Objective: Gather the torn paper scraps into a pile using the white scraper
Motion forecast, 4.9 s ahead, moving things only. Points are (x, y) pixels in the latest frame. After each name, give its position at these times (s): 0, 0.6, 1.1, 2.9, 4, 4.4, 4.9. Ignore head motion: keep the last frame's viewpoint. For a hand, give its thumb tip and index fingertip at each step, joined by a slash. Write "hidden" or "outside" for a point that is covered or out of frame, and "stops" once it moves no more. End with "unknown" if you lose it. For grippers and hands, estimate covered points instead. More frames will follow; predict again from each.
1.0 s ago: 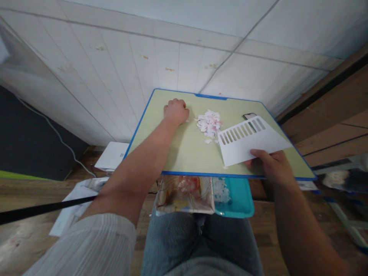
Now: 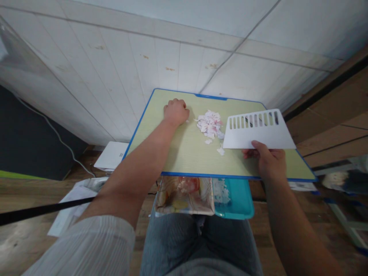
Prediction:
white slotted plastic scraper: (258, 132) (258, 137) (262, 137) (255, 141) (256, 138) stops
right hand: (248, 141)/(251, 146) (251, 146)/(253, 153) (253, 147)/(254, 153) (249, 151)/(253, 158) (247, 148)/(251, 153) (250, 147)/(254, 151) (247, 146)/(250, 150)

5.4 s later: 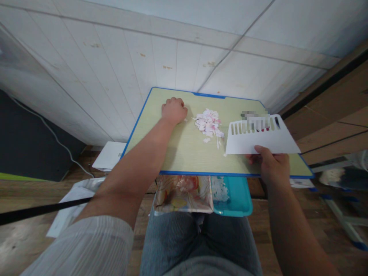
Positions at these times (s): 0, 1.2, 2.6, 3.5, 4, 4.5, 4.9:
white slotted plastic scraper: (259, 137) (259, 143) (236, 143) (237, 125) (239, 128) (236, 131) (243, 127)
right hand: (252, 145)/(255, 150) (258, 151)/(264, 154) (232, 154)/(236, 166) (228, 134)/(229, 145) (230, 138)/(232, 154) (228, 142)/(231, 157) (231, 137)/(232, 148)

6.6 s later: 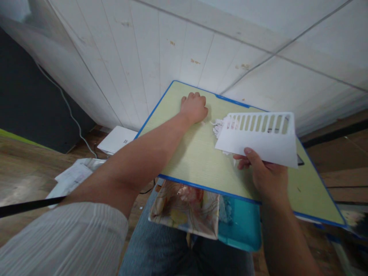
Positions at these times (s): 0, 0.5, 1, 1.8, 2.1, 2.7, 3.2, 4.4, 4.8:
white slotted plastic scraper: (258, 138) (254, 155) (251, 161) (230, 113) (221, 114) (280, 134) (263, 120) (283, 151) (280, 152)
pile of torn paper scraps: (222, 129) (227, 127) (228, 131) (232, 142) (227, 142) (231, 134) stops
left hand: (202, 108)/(204, 106) (202, 108)/(205, 106) (202, 108)/(205, 106) (186, 106)/(186, 101) (178, 105)/(177, 101) (180, 104)/(178, 102) (181, 103)/(178, 101) (187, 101)/(185, 97) (187, 103)/(184, 99)
right hand: (242, 148)/(242, 157) (240, 166)/(242, 182) (241, 174)/(244, 190) (224, 117)/(225, 121) (219, 121)/(217, 123) (270, 138)/(270, 142) (257, 118)/(256, 122) (266, 156)/(260, 168) (266, 158)/(260, 176)

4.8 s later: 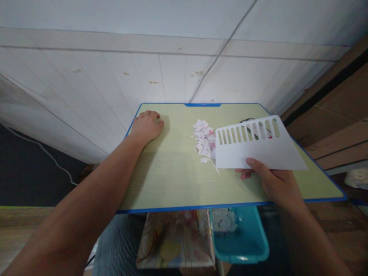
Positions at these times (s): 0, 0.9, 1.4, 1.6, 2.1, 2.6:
white slotted plastic scraper: (255, 146) (266, 160) (270, 157) (278, 147) (273, 146) (248, 161)
left hand: (161, 121)/(159, 118) (164, 161)/(161, 147) (165, 156)/(159, 143) (169, 123)/(161, 114) (166, 122)/(162, 117) (171, 127)/(169, 120)
right hand: (244, 156)/(246, 175) (259, 170)/(264, 180) (261, 167)/(264, 164) (262, 158)/(266, 157) (258, 156)/(262, 168) (236, 175)/(243, 189)

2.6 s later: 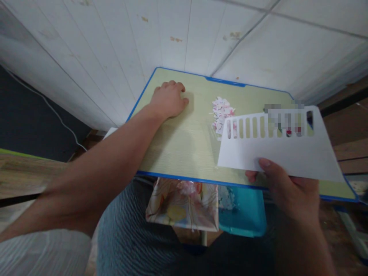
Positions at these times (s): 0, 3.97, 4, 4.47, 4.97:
white slotted plastic scraper: (274, 144) (277, 150) (277, 150) (266, 158) (285, 141)
right hand: (255, 157)/(258, 171) (260, 159)/(263, 171) (260, 159)/(263, 171) (251, 168)/(252, 187) (265, 153)/(266, 160)

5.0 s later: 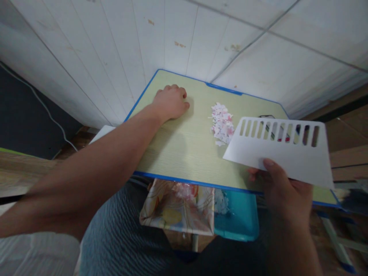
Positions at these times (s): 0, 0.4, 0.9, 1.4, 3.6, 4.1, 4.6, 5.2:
white slotted plastic scraper: (278, 149) (276, 132) (274, 137) (272, 137) hidden (281, 160) (285, 158) (270, 146)
right hand: (259, 159)/(260, 166) (255, 144)/(259, 147) (253, 146)/(256, 152) (253, 147)/(257, 152) unknown

